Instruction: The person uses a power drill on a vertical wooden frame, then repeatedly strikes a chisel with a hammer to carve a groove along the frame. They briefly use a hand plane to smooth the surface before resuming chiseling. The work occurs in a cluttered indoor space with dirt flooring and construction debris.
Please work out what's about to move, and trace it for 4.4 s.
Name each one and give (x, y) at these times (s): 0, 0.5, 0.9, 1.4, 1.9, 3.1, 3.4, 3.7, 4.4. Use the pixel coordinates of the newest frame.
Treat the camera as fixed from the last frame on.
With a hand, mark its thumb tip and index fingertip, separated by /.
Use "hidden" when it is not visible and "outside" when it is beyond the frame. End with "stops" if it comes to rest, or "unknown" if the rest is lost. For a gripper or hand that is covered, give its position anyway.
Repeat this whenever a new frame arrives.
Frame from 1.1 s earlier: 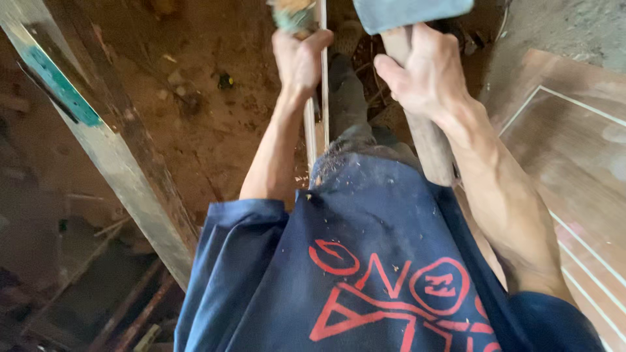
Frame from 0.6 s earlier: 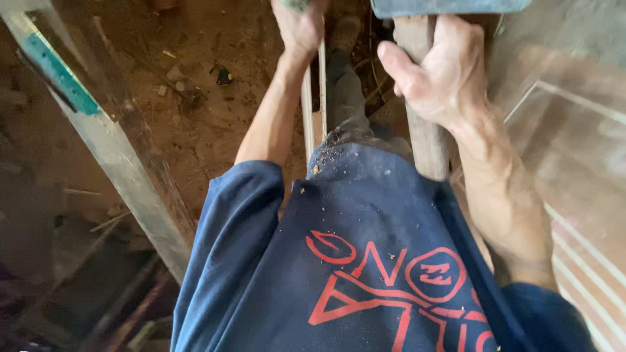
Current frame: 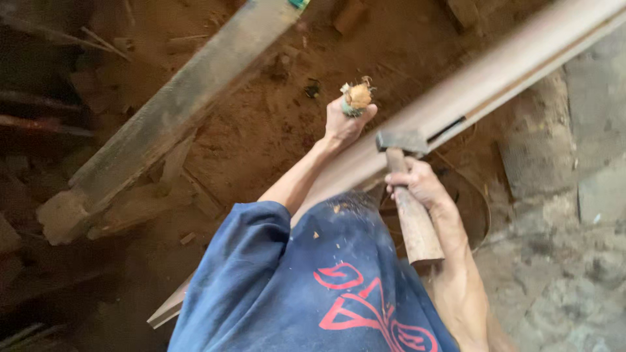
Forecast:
hatchet-style hammer with wooden handle: (406, 191) (290, 57) (264, 43) (275, 82) stops
chisel with green-wrapped wooden handle: (352, 108) (263, 75) (267, 85) (473, 176) (479, 205) (390, 193) (391, 188) (400, 179) (453, 187)
left hand: (374, 106)/(368, 101) (279, 54)/(272, 63) (285, 69)/(279, 74) (425, 182)/(428, 130) (399, 186)/(393, 159) (384, 187)/(384, 174) (384, 185)/(382, 174) (375, 188)/(372, 178) (394, 163)/(393, 167)
right hand: (389, 176)/(389, 170) (275, 73)/(282, 50) (276, 81)/(287, 57) (451, 163)/(457, 160) (476, 185)/(480, 193) (385, 176)/(388, 187) (388, 168)/(392, 183) (399, 160)/(399, 174) (441, 167)/(450, 174)

